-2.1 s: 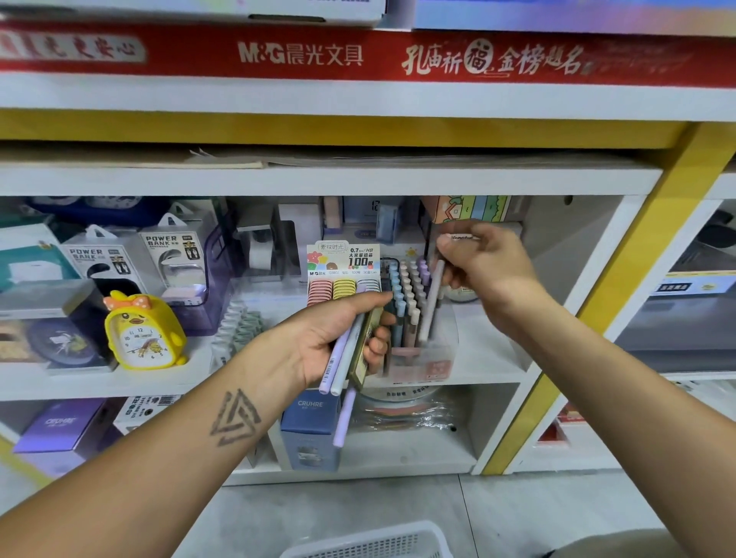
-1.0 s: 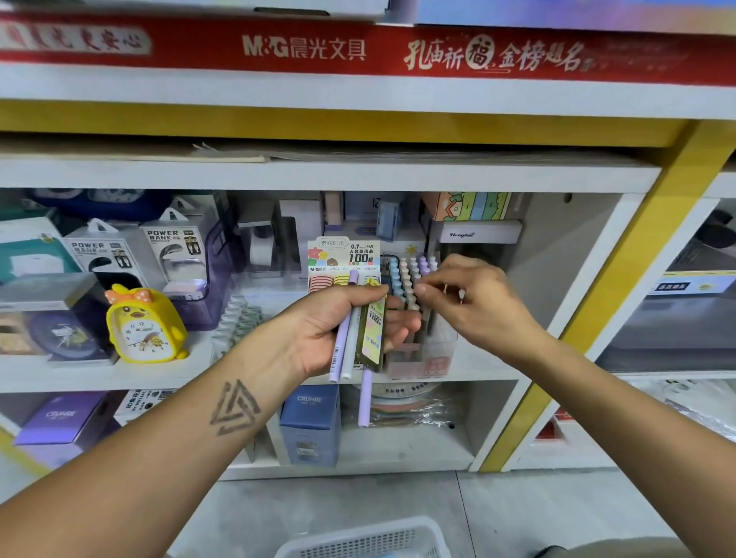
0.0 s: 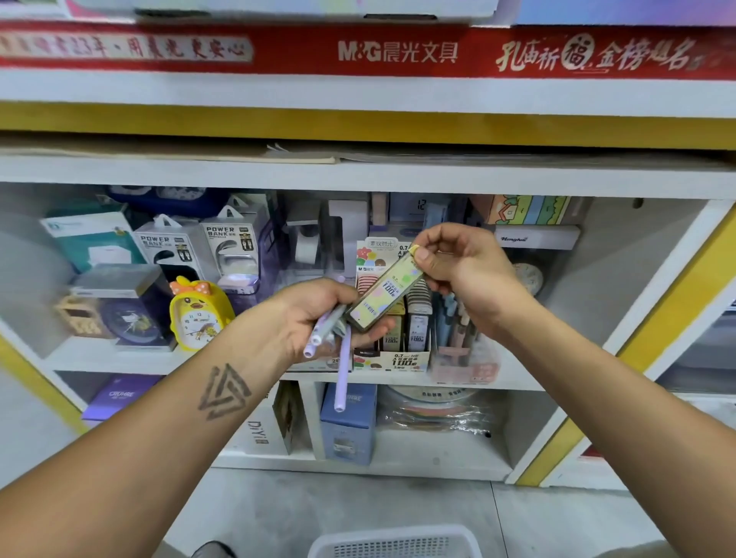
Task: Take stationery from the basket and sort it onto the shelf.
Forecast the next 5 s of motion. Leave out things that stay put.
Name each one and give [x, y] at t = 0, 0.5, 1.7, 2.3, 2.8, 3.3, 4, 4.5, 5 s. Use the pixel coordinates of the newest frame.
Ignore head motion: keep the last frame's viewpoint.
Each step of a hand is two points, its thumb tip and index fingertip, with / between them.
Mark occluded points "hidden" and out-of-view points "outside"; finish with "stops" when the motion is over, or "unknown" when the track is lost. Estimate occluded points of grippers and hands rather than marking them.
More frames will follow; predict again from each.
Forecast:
yellow-capped pencil lead case: [385, 290] [397, 319] hidden hidden hidden hidden hidden hidden hidden
purple mechanical pencil: [344, 366] [346, 354] [453, 320] [491, 302] [487, 305] hidden hidden hidden hidden
lavender mechanical pencil: [321, 333] [318, 305] [395, 305] [414, 328] [425, 336] [427, 334] [492, 299] [487, 305] hidden
light grey mechanical pencil: [330, 323] [334, 320] [425, 313] [433, 350] [430, 361] [430, 357] [434, 354] [432, 346] [438, 346]
small green lead case: hidden hidden [408, 303] hidden hidden hidden [420, 338] [417, 335] [423, 332]
left hand: [366, 311]/[382, 318] [350, 294]/[349, 277] [428, 273]/[438, 264] [445, 304]/[447, 302] [444, 308]/[449, 302] [444, 313]/[457, 303] [444, 317]/[453, 312] [448, 315]/[458, 313] [457, 315]/[464, 316]
right hand: [415, 258]/[413, 255] [395, 294]/[393, 288] [442, 297]/[441, 266] [496, 280]/[498, 274] [491, 292]/[488, 289] [486, 285]/[474, 281] [516, 244]/[510, 241] [487, 289]/[494, 286] [481, 282]/[474, 280]

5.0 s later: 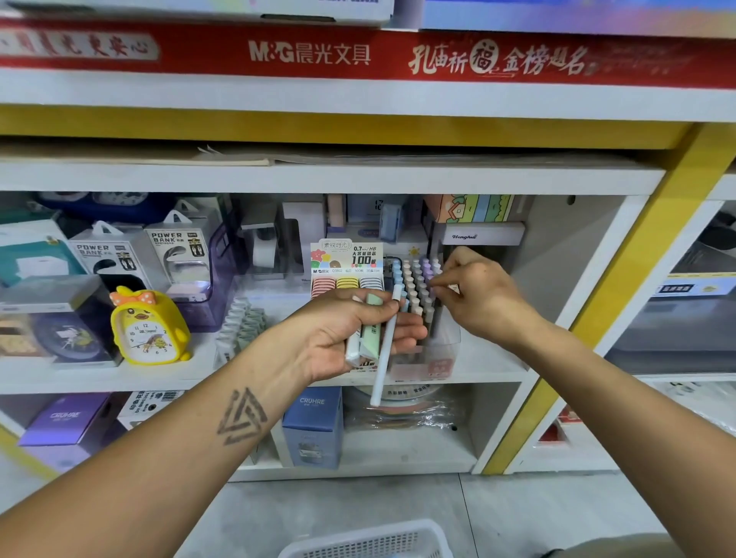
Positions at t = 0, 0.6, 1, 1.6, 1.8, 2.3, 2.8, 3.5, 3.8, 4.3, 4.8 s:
light grey mechanical pencil: [386, 345] [449, 300] [440, 315] hidden hidden hidden hidden hidden hidden hidden hidden
small green lead case: [371, 331] [369, 329] [379, 320] [379, 297] [351, 303] [302, 288] [255, 323] [253, 309] [254, 313] hidden hidden
small white lead case: [353, 344] [355, 333] [360, 329] [334, 320] [308, 322] [204, 325] [176, 331] [184, 325] [184, 327] [202, 301] [227, 272]
left hand: [403, 313]/[411, 313] [388, 307]/[397, 304] [389, 302]/[402, 297] [371, 291]/[376, 286] [336, 286]/[348, 290] [216, 290]/[228, 306] [181, 314]/[190, 309] [182, 318]/[190, 310] [181, 318]/[195, 310] [192, 296]/[188, 287] [192, 315]/[202, 300]
right hand: [430, 279]/[424, 278] [460, 256]/[458, 254] [443, 288]/[449, 284] [403, 304]/[385, 270] [342, 307]/[330, 288] [324, 270]/[312, 265] [268, 310]/[258, 297] [276, 291]/[261, 289] [276, 296]/[266, 302] [211, 284]/[201, 291] [243, 264]/[243, 250]

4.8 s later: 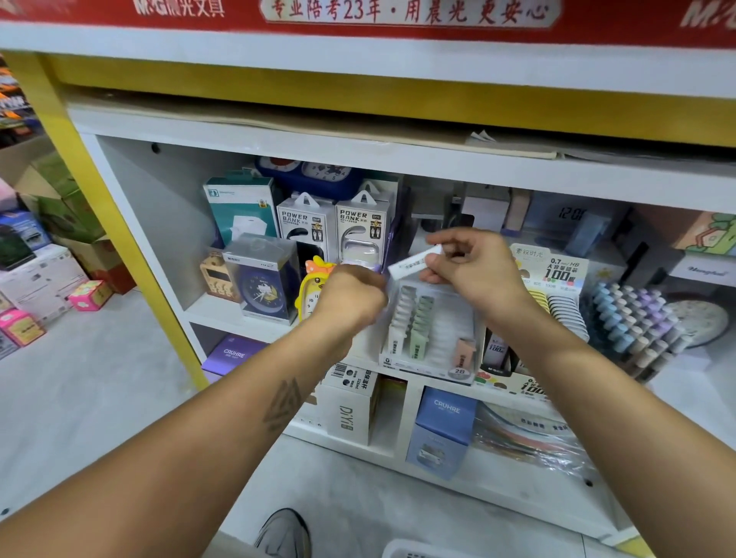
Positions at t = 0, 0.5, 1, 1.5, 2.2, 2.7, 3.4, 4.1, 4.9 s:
small white lead case: [415, 262] [408, 283] hidden hidden hidden hidden hidden hidden hidden
left hand: [380, 299]/[389, 287] [399, 346]/[407, 320] [395, 346]/[406, 324] [455, 519]/[455, 526] outside outside outside outside outside
right hand: [434, 258]/[434, 243] [419, 276]/[413, 273] [435, 280]/[410, 260] [516, 519]/[502, 516] outside outside outside outside outside

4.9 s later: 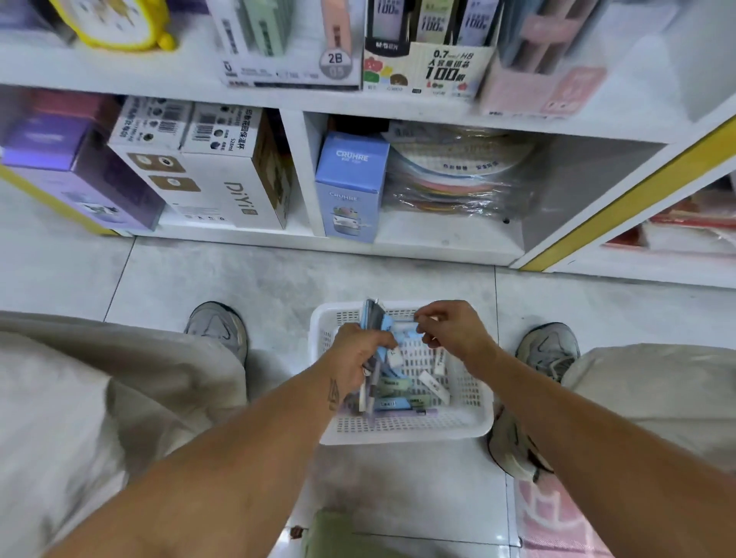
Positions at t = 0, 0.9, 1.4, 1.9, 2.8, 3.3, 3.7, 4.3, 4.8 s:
purple mechanical pencil: [374, 385] [412, 135] [458, 78] [480, 71] [459, 83] [462, 76] [457, 70] [486, 37] outside
small white lead case: hidden hidden [432, 38] [454, 32] [435, 44] [433, 37] [430, 36] [449, 1] outside
bunch of dark lead case and grey pencil: [373, 326] outside outside outside outside outside outside outside outside
left hand: [399, 347]/[387, 341] outside outside outside outside outside outside outside outside
right hand: [422, 321]/[417, 324] outside outside outside outside outside outside outside outside

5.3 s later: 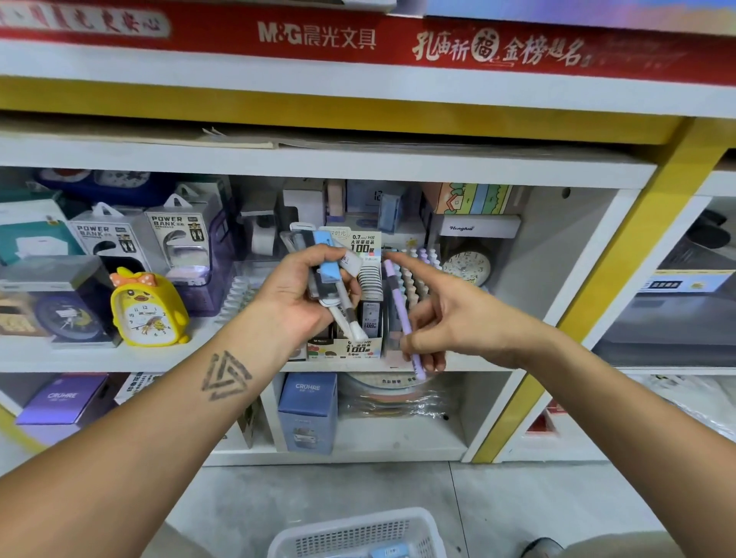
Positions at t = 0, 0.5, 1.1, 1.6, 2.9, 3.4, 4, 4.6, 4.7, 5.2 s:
purple mechanical pencil: [404, 319] [446, 282] [433, 304] hidden hidden hidden hidden hidden hidden hidden
small white lead case: [351, 262] [383, 292] [385, 301] [375, 286] [333, 296] [257, 293] [254, 259] [240, 273] [242, 273] [245, 278]
small blue lead case: [327, 260] [360, 284] [363, 290] [351, 277] hidden hidden hidden hidden hidden hidden
small white lead case: [342, 321] [361, 347] [360, 355] [355, 340] [248, 337] [169, 351] [171, 362] [163, 364] stops
bunch of dark lead case and grey pencil: [319, 280] [350, 299] [353, 307] [344, 297] [242, 297] [159, 311] [161, 317] [153, 318] stops
left hand: [355, 263]/[351, 256] [382, 290]/[379, 286] [383, 301]/[382, 295] [373, 283]/[372, 280] [269, 281]/[263, 277] [188, 293]/[179, 287] [190, 303]/[182, 296] [181, 303]/[176, 296] stops
right hand: [409, 345]/[393, 249] [458, 260]/[468, 254] [440, 285]/[444, 286] [385, 298]/[398, 294] [340, 275]/[341, 275] [270, 278]/[254, 268] [259, 246]/[257, 243] [250, 262]/[244, 261] [250, 264]/[244, 264] [257, 275]/[243, 272]

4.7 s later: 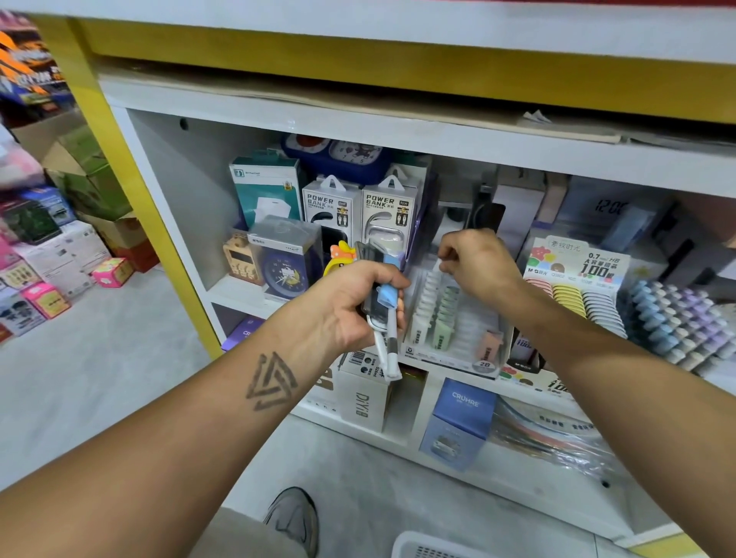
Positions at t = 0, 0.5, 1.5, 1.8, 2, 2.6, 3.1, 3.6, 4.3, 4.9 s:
small blue lead case: hidden hidden [542, 241] [579, 275] [588, 275] [506, 259] [480, 324] [472, 346] stops
small white lead case: [382, 350] [382, 347] [487, 348] [510, 345] [518, 357] [443, 326] [402, 339] [411, 346] [450, 319] [466, 284]
bunch of dark lead case and grey pencil: [379, 301] [381, 302] [489, 291] [513, 286] [521, 298] [439, 278] [400, 294] [410, 299] [423, 268] [415, 296]
left hand: [408, 295]/[404, 286] [409, 293]/[406, 287] [521, 243]/[519, 269] [554, 259]/[549, 272] [568, 286]/[567, 291] [470, 250]/[466, 257] [429, 278]/[428, 279] [436, 282]/[435, 284] [445, 238]/[442, 241] [445, 271]/[453, 282]
right hand: [449, 261]/[443, 260] [451, 273]/[435, 267] [540, 234]/[534, 221] [567, 287]/[555, 267] [574, 288]/[566, 264] [527, 242]/[528, 232] [484, 309]/[477, 304] [476, 321]/[480, 322] [474, 338]/[456, 320] [488, 294]/[480, 282]

